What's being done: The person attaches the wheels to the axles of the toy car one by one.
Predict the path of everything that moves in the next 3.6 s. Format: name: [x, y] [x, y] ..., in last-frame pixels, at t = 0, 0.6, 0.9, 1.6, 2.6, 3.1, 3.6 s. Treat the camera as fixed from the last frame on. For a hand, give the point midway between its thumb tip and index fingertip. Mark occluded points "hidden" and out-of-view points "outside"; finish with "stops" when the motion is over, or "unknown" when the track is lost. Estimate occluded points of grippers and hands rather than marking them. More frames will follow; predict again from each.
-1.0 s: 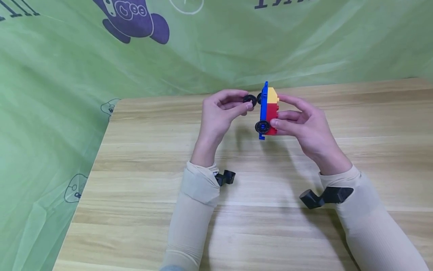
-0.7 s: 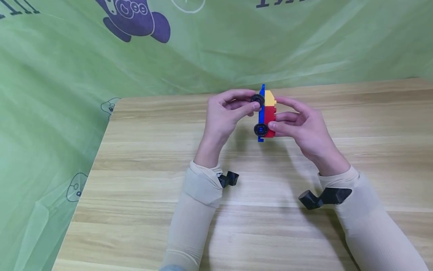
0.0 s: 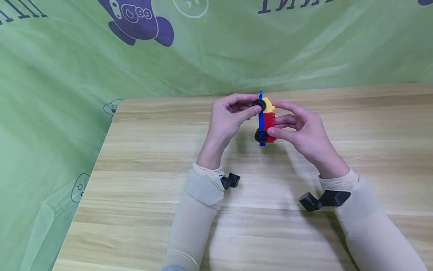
blue, red and yellow toy car: [266, 119] [266, 120] [266, 120] [267, 119] [266, 121] [269, 116] [273, 112]
black toy wheel: [259, 106] [260, 108] [261, 108] [262, 107] [262, 108] [265, 103] [271, 97]
left hand: [259, 102] [262, 101] [262, 103] [263, 101] [264, 100] [259, 93] [245, 91]
right hand: [270, 118] [271, 118] [271, 119] [273, 118] [272, 119] [275, 115] [280, 111]

